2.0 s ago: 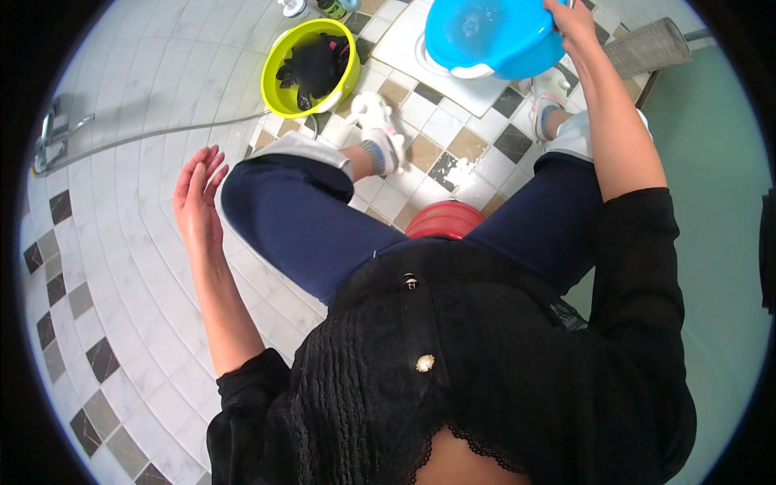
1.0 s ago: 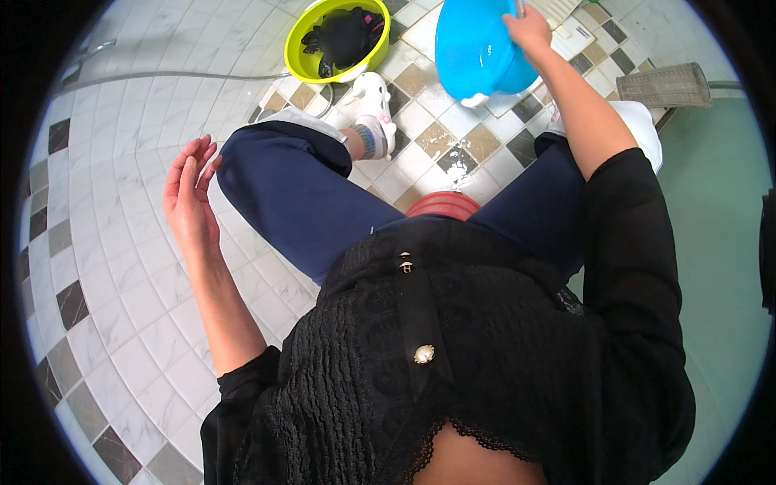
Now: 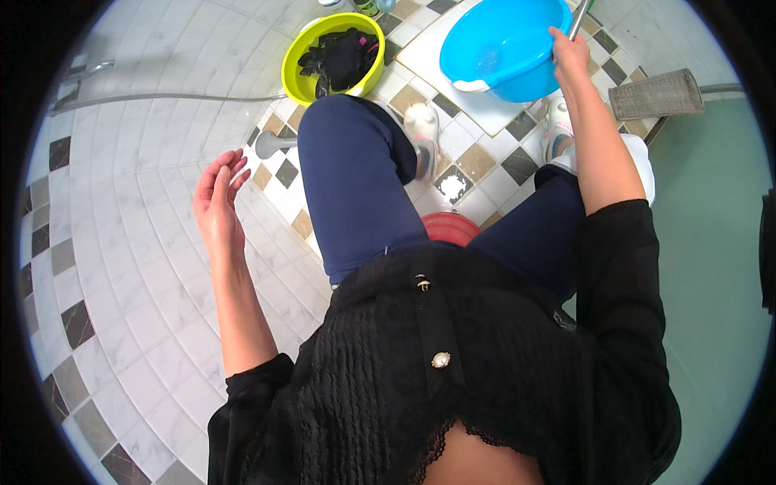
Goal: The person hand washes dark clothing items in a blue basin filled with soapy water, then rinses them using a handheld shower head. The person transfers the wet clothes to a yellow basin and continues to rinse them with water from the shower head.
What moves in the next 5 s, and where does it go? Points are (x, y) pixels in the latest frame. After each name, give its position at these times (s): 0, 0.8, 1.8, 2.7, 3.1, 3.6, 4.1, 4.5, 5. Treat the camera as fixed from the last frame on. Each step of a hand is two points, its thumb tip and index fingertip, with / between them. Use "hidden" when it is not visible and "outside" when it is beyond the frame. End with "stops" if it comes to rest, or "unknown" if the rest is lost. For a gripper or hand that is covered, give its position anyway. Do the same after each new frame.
blue plastic basin: (506, 46) (519, 64) (478, 67) (504, 66) (502, 65) (507, 63) (478, 53) (494, 46) (431, 54)
toilet brush with metal handle: (581, 13) (584, 31) (466, 28) (542, 10) (547, 13) (528, 10) (477, 11) (500, 6) outside
left hand: (225, 166)/(232, 152) (219, 203)/(224, 187) (177, 211)/(181, 191) (199, 159)/(206, 141) (205, 169)/(212, 153) (194, 195)/(198, 178) (210, 157)/(217, 139) (239, 146)/(248, 132) (329, 119)/(328, 121)
right hand: (550, 27)/(555, 34) (560, 37)/(562, 44) (464, 40)/(473, 35) (529, 33)/(534, 45) (533, 33)/(539, 46) (522, 33)/(530, 40) (486, 36)/(495, 34) (500, 31)/(514, 34) (506, 26)/(501, 32)

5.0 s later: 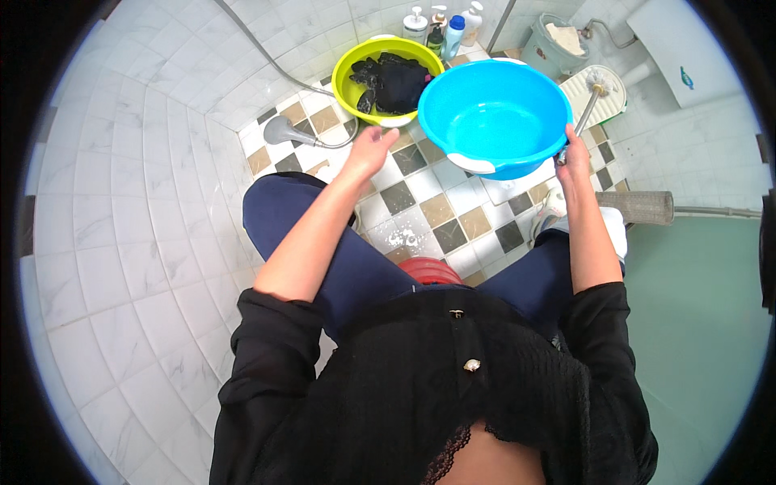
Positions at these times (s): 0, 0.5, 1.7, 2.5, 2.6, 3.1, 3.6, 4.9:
blue plastic basin: (495, 118) (471, 114) (461, 147) (480, 137) (491, 130) (524, 130) (511, 126) (517, 132)
toilet brush with metal handle: (588, 109) (557, 81) (606, 152) (631, 160) (638, 164) (644, 174) (623, 146) (632, 164)
left hand: (393, 132)/(381, 133) (426, 153)/(428, 153) (413, 157)/(412, 154) (434, 139)/(433, 136) (447, 131)/(446, 127) (485, 120)/(483, 118) (474, 118)/(472, 115) (481, 120)/(479, 118)
right hand: (567, 125)/(560, 127) (550, 114)/(541, 121) (614, 161)/(611, 164) (644, 166)/(640, 171) (653, 169)/(650, 175) (654, 176)/(651, 181) (596, 169)/(596, 169) (614, 175)/(615, 180)

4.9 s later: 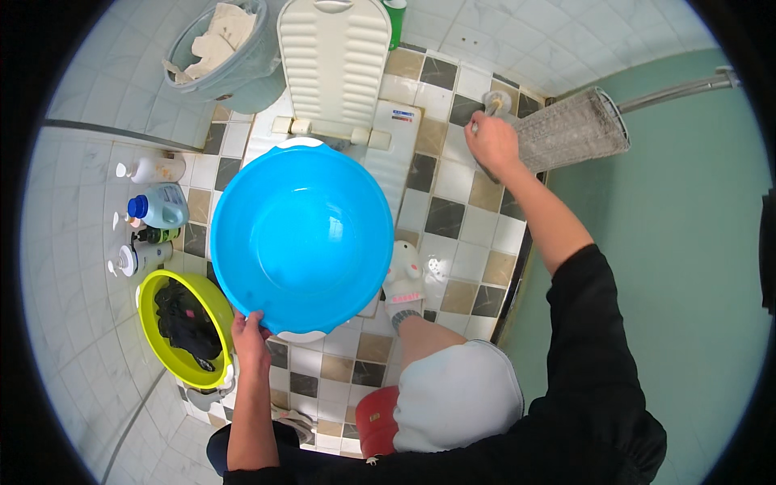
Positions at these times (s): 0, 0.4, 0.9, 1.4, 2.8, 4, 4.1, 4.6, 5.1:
blue plastic basin: (302, 239) (298, 237) (299, 232) (300, 232) outside (171, 393) (168, 373) (147, 387) (165, 450)
toilet brush with metal handle: (490, 112) (495, 106) (499, 105) (523, 76) (538, 132) hidden hidden hidden hidden
left hand: (257, 312)/(255, 301) (255, 312)/(252, 301) (253, 308)/(250, 296) (252, 305)/(249, 295) (229, 375)/(234, 361) (216, 454)/(216, 442) (220, 442)/(222, 431) (214, 439)/(214, 429) (180, 472)/(177, 459)
right hand: (474, 119)/(482, 121) (467, 123)/(474, 121) (476, 117)/(481, 116) (541, 54)/(542, 59) (341, 237)/(342, 227) (249, 221)/(264, 206) (247, 209)/(264, 190) (155, 254)/(153, 225) (130, 359)/(124, 355)

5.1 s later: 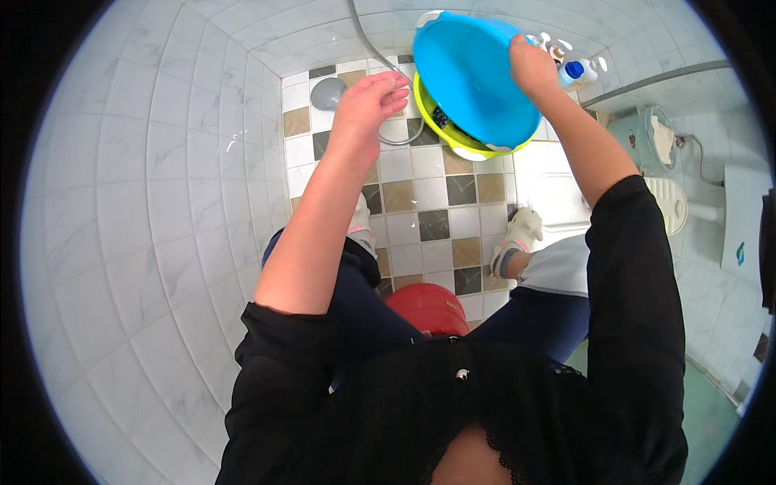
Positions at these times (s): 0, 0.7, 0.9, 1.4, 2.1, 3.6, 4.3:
blue plastic basin: (477, 80) (494, 76) (523, 80) (533, 82) (604, 146) (576, 137) (576, 137)
yellow-green plastic basin: (467, 112) (467, 112) (467, 112) (467, 112) (467, 112) (478, 100) (470, 141)
left hand: (391, 77)/(400, 77) (359, 75)/(369, 73) (362, 76)/(371, 73) (373, 72)/(381, 73) (388, 76)/(395, 78) (421, 94)/(428, 95) (414, 92)/(423, 95)
right hand: (524, 57)/(526, 51) (539, 53)/(543, 49) (582, 91)/(583, 94) (583, 121)/(582, 119) (649, 148)/(653, 146) (465, 160)/(471, 149) (443, 222)/(454, 202)

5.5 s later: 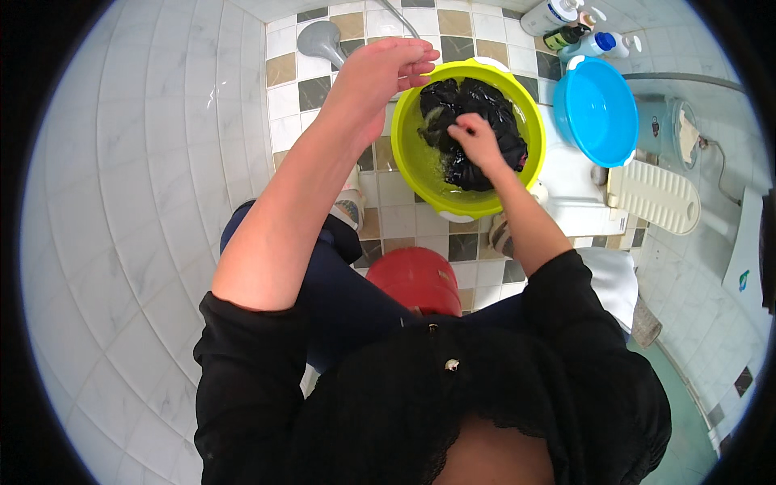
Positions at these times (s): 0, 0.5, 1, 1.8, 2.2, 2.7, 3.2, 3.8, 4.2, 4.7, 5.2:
black sock: (439, 129) (459, 75) (442, 76) (429, 60) (422, 60) (421, 66) (441, 70) (461, 70) (465, 74) (459, 70) (474, 64)
black garment with pink tag: (481, 141) (481, 141) (484, 142) (479, 140) (469, 143) (475, 131) (463, 138) (452, 134) stops
left hand: (418, 46)/(431, 47) (461, 96)/(460, 85) (452, 66)/(465, 82) (429, 57)/(441, 52) (430, 52)/(444, 47) (435, 52)/(446, 48) (436, 56)/(451, 54) (443, 64)/(456, 66) stops
right hand: (452, 130)/(456, 127) (474, 74)/(467, 67) (459, 121)/(460, 110) (445, 178)/(444, 177) (497, 140)/(491, 138) (528, 113)/(516, 110) (440, 173)/(438, 176) (468, 121)/(479, 112) (452, 173)/(452, 172) (457, 170)/(455, 169) (461, 118)/(472, 110)

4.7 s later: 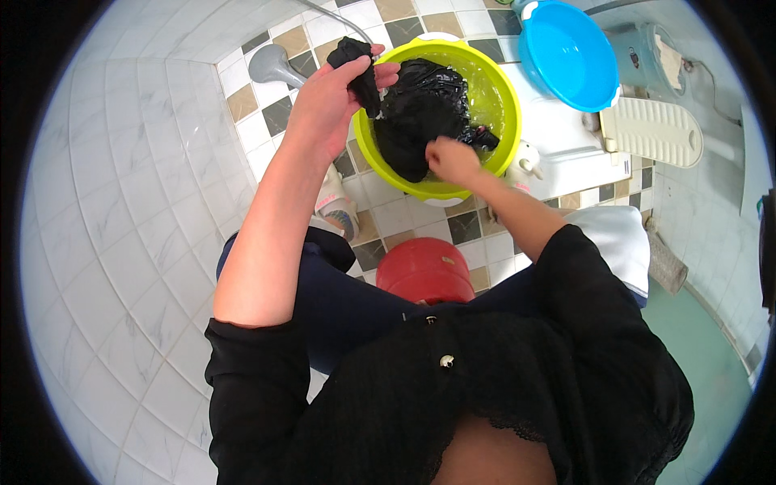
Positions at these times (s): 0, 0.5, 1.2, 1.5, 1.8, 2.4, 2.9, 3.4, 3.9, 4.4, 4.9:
black sock: (359, 68) (369, 63) (364, 65) (359, 72) (368, 64) (416, 55) (452, 85) (439, 78) (442, 74) (453, 81) (470, 60)
black sock: hidden hidden (428, 70) (428, 70) (434, 69) (458, 86) (494, 138) (507, 97) (500, 99) (489, 125) (540, 75)
black garment with pink tag: (423, 119) (426, 121) (427, 135) (436, 140) stops
left hand: (361, 59)/(379, 52) (361, 60)/(379, 54) (367, 57)/(385, 51) (363, 61)/(380, 55) (370, 57)/(389, 52) (434, 80)/(440, 65) (464, 125)/(468, 112) (453, 115)/(461, 98) (453, 87)/(463, 83) (468, 106)/(463, 99) (462, 94)/(467, 92)
right hand: (434, 154)/(432, 153) (427, 100)/(437, 89) (439, 187)/(426, 177) (426, 125)/(423, 122) (439, 81)/(441, 77) (480, 51)/(462, 45) (489, 80)/(485, 63) (514, 47)/(494, 38) (491, 50)/(480, 53) (464, 59)/(453, 55) (551, 4)/(536, 5)

